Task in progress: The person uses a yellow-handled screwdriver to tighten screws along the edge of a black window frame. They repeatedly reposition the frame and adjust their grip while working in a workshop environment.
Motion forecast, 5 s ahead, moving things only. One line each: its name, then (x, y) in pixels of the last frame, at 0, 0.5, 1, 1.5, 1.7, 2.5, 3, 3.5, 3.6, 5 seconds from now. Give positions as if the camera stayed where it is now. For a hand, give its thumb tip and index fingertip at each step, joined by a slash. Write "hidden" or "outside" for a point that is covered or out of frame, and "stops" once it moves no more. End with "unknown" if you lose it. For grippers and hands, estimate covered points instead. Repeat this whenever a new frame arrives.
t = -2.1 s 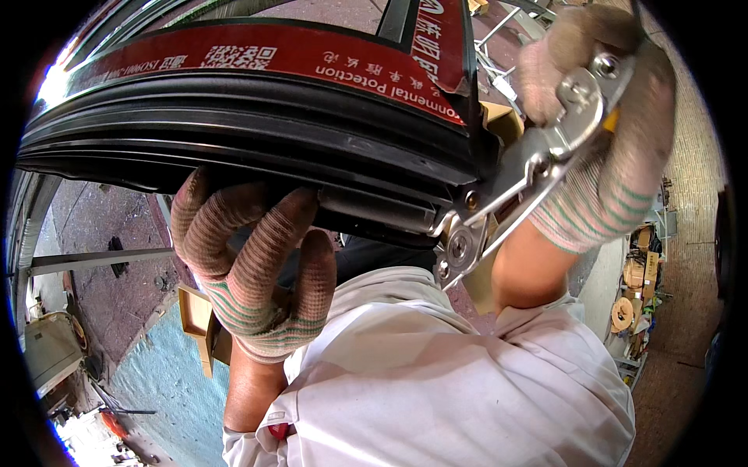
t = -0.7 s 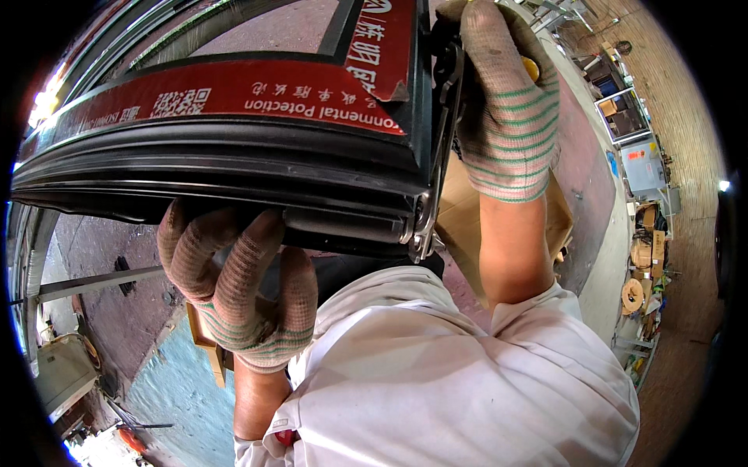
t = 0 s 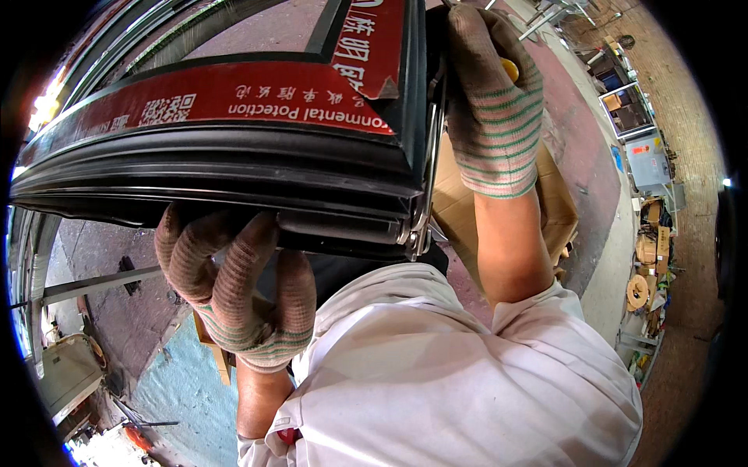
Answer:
yellow T-handle hex screwdriver: (510, 70) (540, 115) (370, 380) (274, 317) (261, 315) (249, 310) (255, 311) (357, 197) (367, 190) (370, 167)
black window frame with red tape: (245, 142) (245, 142) (245, 142) (245, 142) (245, 142) (245, 142) (297, 57) (390, 24) stops
left hand: (278, 254)/(270, 217) (275, 294)/(212, 247) (345, 387)/(313, 316) (295, 323)/(291, 298) (303, 321)/(286, 285) (259, 313)/(234, 264) (270, 311)/(245, 258) (375, 175)/(367, 150) (385, 160)/(376, 139) (375, 202)/(360, 156)
right hand: (466, 5)/(439, 26) (549, 70)/(507, 53) (354, 366)/(366, 341) (316, 328)/(268, 311) (305, 327)/(259, 301) (329, 215)/(308, 105) (416, 76)/outside (526, 60)/(539, 11) (536, 93)/(557, 59) (386, 217)/(415, 219)

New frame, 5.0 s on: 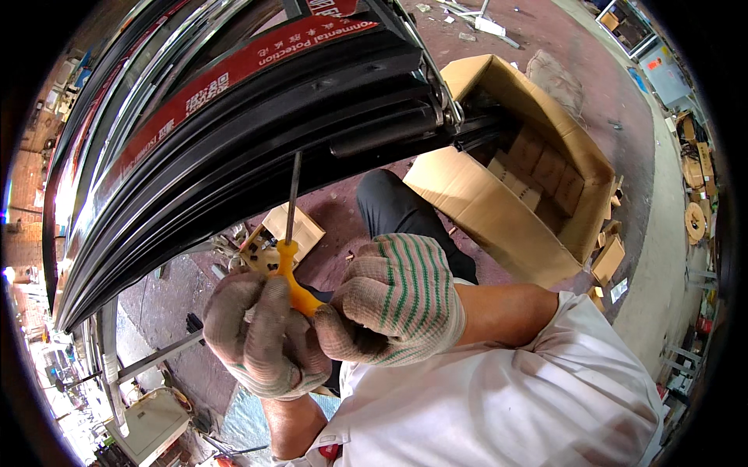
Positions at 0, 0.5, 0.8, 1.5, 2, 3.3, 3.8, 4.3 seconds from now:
yellow T-handle hex screwdriver: (288, 278) (246, 256) (230, 237) (230, 229) (233, 228) (207, 215) stops
left hand: (302, 307)/(270, 277) (263, 279)/(226, 264) (211, 258)/(181, 234) (213, 240)/(178, 213) (214, 240)/(176, 212) (201, 239)/(162, 219) stops
right hand: (318, 316)/(350, 307) (312, 329)/(328, 319) (357, 261)/(374, 265) (379, 250)/(393, 254) stops

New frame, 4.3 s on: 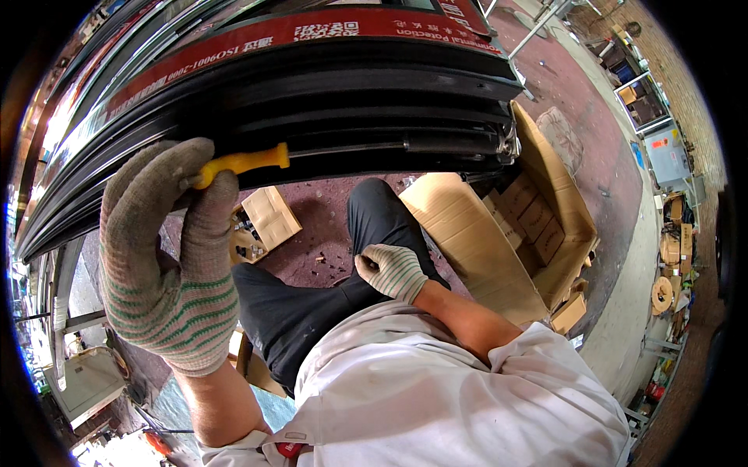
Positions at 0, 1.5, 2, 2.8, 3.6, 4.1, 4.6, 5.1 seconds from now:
yellow T-handle hex screwdriver: (248, 160) (297, 253) (319, 195) (325, 171) (318, 167) (312, 159) (314, 155) (318, 155)
left hand: (229, 190)/(191, 151) (290, 285)/(300, 227) (307, 220)/(340, 209) (302, 172)/(357, 210) (290, 162)/(347, 209) (288, 169)/(346, 208) (289, 162)/(347, 205) (292, 158)/(347, 208)
right hand: (360, 260)/(371, 263) (355, 290)/(363, 284) (370, 280)/(363, 278) (371, 265)/(365, 263) (324, 320)/(333, 322) (315, 314)/(331, 323) (318, 313)/(331, 318) (323, 325)/(324, 312)

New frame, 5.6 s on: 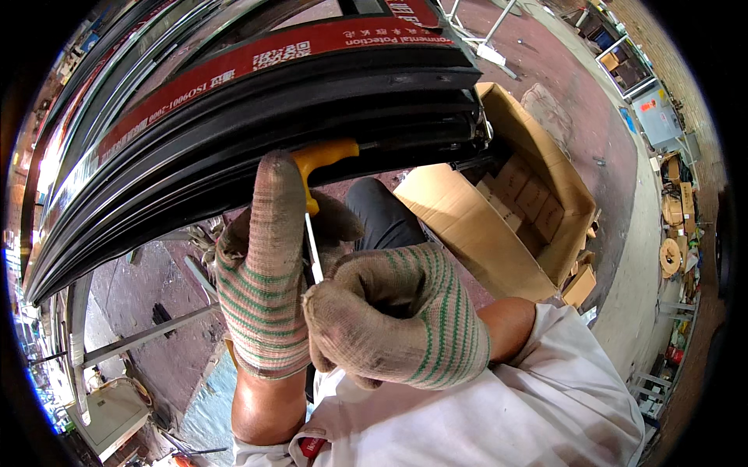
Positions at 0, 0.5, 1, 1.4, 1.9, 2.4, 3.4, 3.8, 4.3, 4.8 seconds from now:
yellow T-handle hex screwdriver: (307, 166) (300, 169) (296, 170) (290, 171) (294, 169) (290, 169) (311, 161) (317, 160) stops
left hand: (292, 191)/(317, 191) (312, 231)/(312, 198) (322, 249)/(321, 214) (326, 244)/(324, 217) (325, 229)/(320, 214) (283, 236)/(263, 208) (355, 263)/(298, 199) (354, 257)/(290, 186) (357, 256)/(288, 177) (354, 242)/(285, 170)
right hand: (317, 315)/(327, 341) (348, 317)/(342, 308) (475, 154)/(445, 163) (500, 135)/(446, 133) (496, 133)/(446, 130) (506, 136)/(449, 127) (492, 116)/(479, 100) (497, 115)/(481, 96) (477, 92)/(459, 75) (481, 77)/(452, 64)

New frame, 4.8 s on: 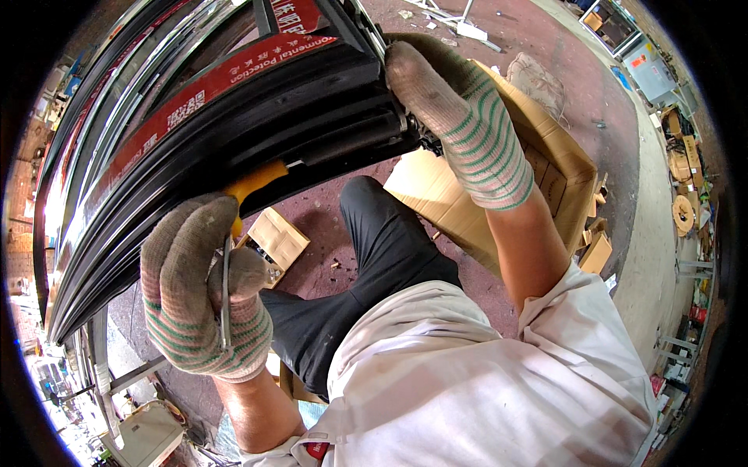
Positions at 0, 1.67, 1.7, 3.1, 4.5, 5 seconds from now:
left hand: (282, 262)/(218, 207) (254, 224)/(283, 228) (247, 222)/(285, 229) (224, 228)/(275, 243) (192, 239)/(219, 174) (197, 224)/(248, 203)
right hand: (391, 61)/(375, 54) (386, 70)/(371, 55) (386, 70)/(371, 55) (399, 66)/(376, 50) (403, 73)/(379, 50) (383, 66)/(367, 55)

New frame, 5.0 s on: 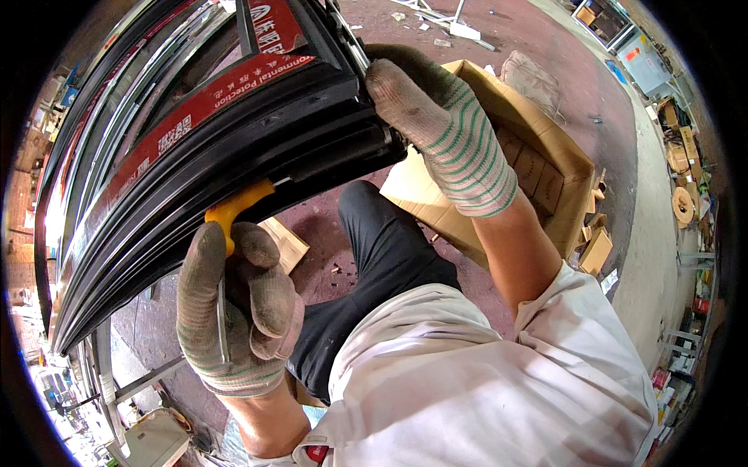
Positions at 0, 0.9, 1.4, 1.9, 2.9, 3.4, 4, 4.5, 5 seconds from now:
left hand: (194, 240)/(241, 219) (264, 243)/(274, 235) (250, 244)/(276, 252) (230, 248)/(264, 256) (243, 316)/(218, 215) (226, 263)/(260, 251) (262, 240)/(280, 245) (238, 246)/(275, 264) (228, 248)/(268, 268)
right hand: (367, 78)/(354, 65) (366, 83)/(353, 64) (368, 82)/(355, 64) (377, 77)/(359, 61) (386, 82)/(365, 65) (368, 83)/(355, 66) (365, 83)/(353, 64) (372, 78)/(357, 64) (380, 80)/(361, 64)

